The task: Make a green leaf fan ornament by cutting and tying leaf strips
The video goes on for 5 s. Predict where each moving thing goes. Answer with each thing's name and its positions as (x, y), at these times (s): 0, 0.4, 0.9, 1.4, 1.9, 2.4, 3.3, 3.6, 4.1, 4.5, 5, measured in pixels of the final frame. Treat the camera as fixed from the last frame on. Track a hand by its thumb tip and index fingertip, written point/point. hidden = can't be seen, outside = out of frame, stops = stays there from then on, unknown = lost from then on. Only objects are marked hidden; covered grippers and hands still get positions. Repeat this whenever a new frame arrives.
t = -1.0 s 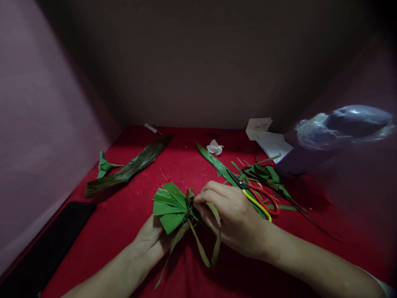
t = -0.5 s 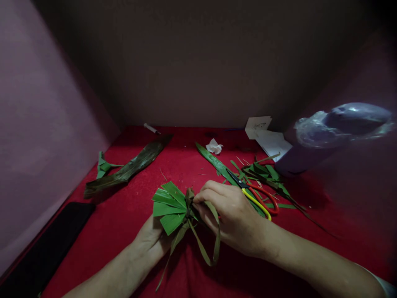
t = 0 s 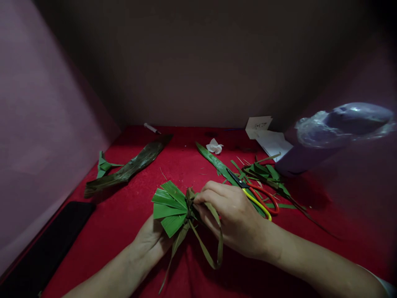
green leaf fan ornament: (181, 210) (180, 212) (180, 213) (179, 213) (180, 210) (181, 210) (181, 210) (180, 210) (179, 209) (175, 207) (156, 195)
left hand: (186, 208)/(182, 205) (186, 210)/(183, 205) (186, 211)/(183, 205) (185, 210)/(184, 203) (183, 207)/(184, 201) (182, 206)/(186, 198) (184, 211)/(187, 195) (183, 207)/(185, 191) (184, 209)/(187, 191) (173, 197)/(175, 184) (162, 194)/(156, 187)
right hand: (204, 205)/(198, 208) (203, 205)/(196, 208) (201, 206)/(196, 210) (199, 208)/(195, 211) (198, 203)/(199, 207) (200, 201)/(199, 205) (199, 196)/(201, 203) (198, 195)/(204, 202) (198, 196)/(203, 203) (202, 192)/(206, 199) (212, 180)/(201, 177)

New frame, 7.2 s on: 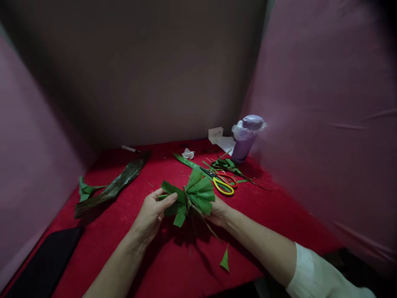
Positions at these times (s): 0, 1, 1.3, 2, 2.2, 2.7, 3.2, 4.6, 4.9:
green leaf fan ornament: (189, 196) (172, 189) (173, 188) (174, 187) (176, 189) (178, 190) (174, 191) (173, 206) (165, 188)
left hand: (178, 195)/(177, 192) (165, 188)/(162, 184) (164, 188)/(165, 187) (172, 194)/(166, 188) (164, 188)/(156, 181) (175, 204)/(182, 194) (174, 201)/(177, 198) (172, 201)/(170, 200) (168, 198)/(169, 196)
right hand: (188, 199)/(190, 201) (191, 196)/(192, 197) (190, 201)/(189, 202) (189, 202)/(187, 201) (193, 195)/(191, 196) (191, 199)/(188, 197) (191, 203)/(187, 194) (219, 187)/(219, 186) (194, 197)/(195, 204)

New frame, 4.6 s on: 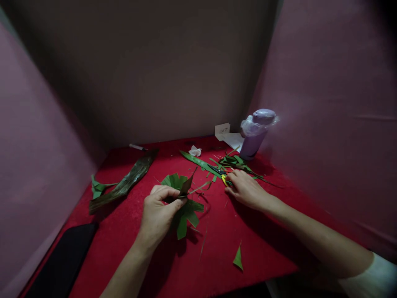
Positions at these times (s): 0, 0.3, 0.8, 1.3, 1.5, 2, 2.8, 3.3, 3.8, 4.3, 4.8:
green leaf fan ornament: (184, 203) (176, 185) (176, 183) (194, 202) (195, 206) (189, 206) (177, 207) (186, 198) (182, 202) (190, 198) (196, 195)
scissors with yellow and red handles: (223, 176) (223, 176) (223, 176) (223, 176) (223, 176) (223, 176) (223, 176) (227, 177) (235, 206) (208, 196) (208, 196)
left hand: (183, 198)/(181, 197) (180, 195)/(181, 193) (180, 203)/(188, 192) (179, 200)/(179, 186) (184, 203)/(186, 190) (187, 202)/(187, 192) (182, 196)/(179, 190) (181, 195)/(179, 188) (178, 195)/(176, 187) (183, 196)/(179, 185) (183, 204)/(178, 190)
right hand: (229, 184)/(229, 183) (206, 194)/(206, 201) (185, 185)/(184, 192) (203, 197)/(195, 192) (204, 201)/(195, 194) (201, 201)/(195, 194) (229, 183)/(230, 184) (234, 181)/(227, 170) (226, 217)/(223, 188) (195, 201)/(201, 175) (196, 198)/(203, 175)

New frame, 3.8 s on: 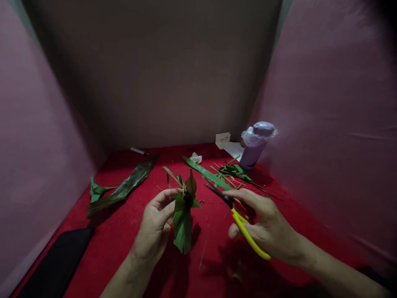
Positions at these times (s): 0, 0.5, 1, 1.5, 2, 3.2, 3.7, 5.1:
green leaf fan ornament: (185, 209) (193, 205) (199, 202) (198, 204) (187, 212) (187, 211) (190, 207) (196, 203)
scissors with yellow and red handles: (238, 215) (212, 204) (211, 204) (213, 205) (211, 204) (224, 220) (230, 220) (241, 219)
left hand: (182, 201)/(179, 193) (186, 203)/(182, 192) (185, 211)/(181, 196) (185, 212)/(189, 193) (191, 210)/(184, 195) (189, 206)/(184, 195) (188, 205)/(185, 194) (189, 211)/(191, 198)
right hand: (228, 226)/(226, 196) (198, 208)/(205, 182) (199, 205)/(207, 183) (197, 206)/(206, 186) (197, 210)/(205, 185) (213, 236)/(218, 211) (228, 223)/(231, 215) (235, 232)/(246, 218)

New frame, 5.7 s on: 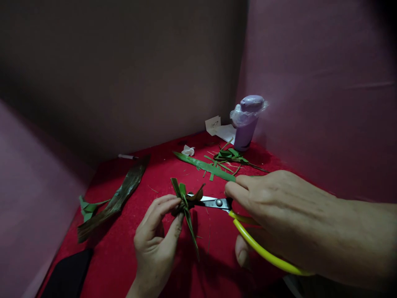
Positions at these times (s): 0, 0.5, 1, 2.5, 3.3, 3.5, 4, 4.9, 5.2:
green leaf fan ornament: (186, 205) (187, 206) (188, 208) (184, 208) (187, 210) (188, 209) (188, 211) (171, 224) (173, 216)
scissors with yellow and red handles: (236, 218) (236, 220) (240, 223) (242, 222) (240, 227) (241, 227) (243, 226) (239, 198) (223, 188)
left hand: (180, 217)/(179, 204) (181, 217)/(181, 205) (182, 218)/(184, 207) (178, 217)/(178, 208) (180, 218)/(181, 207) (180, 219)/(183, 208) (180, 221)/(184, 209) (161, 221)/(166, 225) (168, 209)/(168, 201)
right hand: (234, 235)/(250, 216) (239, 223)/(246, 220) (242, 225)/(250, 221) (247, 229)/(247, 226) (245, 226)/(244, 226) (246, 223)/(245, 224) (248, 228)/(248, 234) (231, 210)/(234, 192) (223, 185)/(222, 180)

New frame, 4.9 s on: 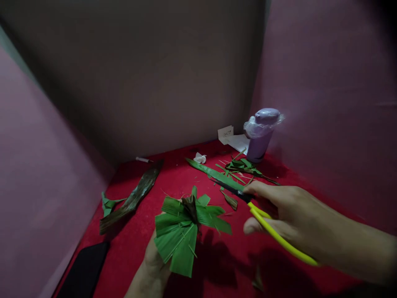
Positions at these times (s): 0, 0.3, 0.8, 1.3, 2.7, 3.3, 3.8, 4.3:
green leaf fan ornament: (186, 225) (187, 219) (186, 220) (190, 222) (190, 219) (191, 199) (188, 209) (199, 197)
scissors with yellow and red handles: (253, 209) (236, 198) (222, 190) (242, 204) (222, 210) (243, 202) stops
left hand: (178, 221)/(181, 226) (182, 212)/(182, 204) (188, 212)/(184, 214) (187, 223)/(184, 212) (191, 213)/(193, 206) (186, 209)/(186, 197) (186, 213)/(188, 197) (177, 198)/(171, 190)
right hand: (244, 220)/(248, 202) (236, 195)/(234, 190) (221, 191)/(218, 182) (236, 220)/(231, 195) (206, 219)/(196, 209) (203, 208)/(203, 202) (205, 198)/(205, 189) (208, 196)/(210, 198)

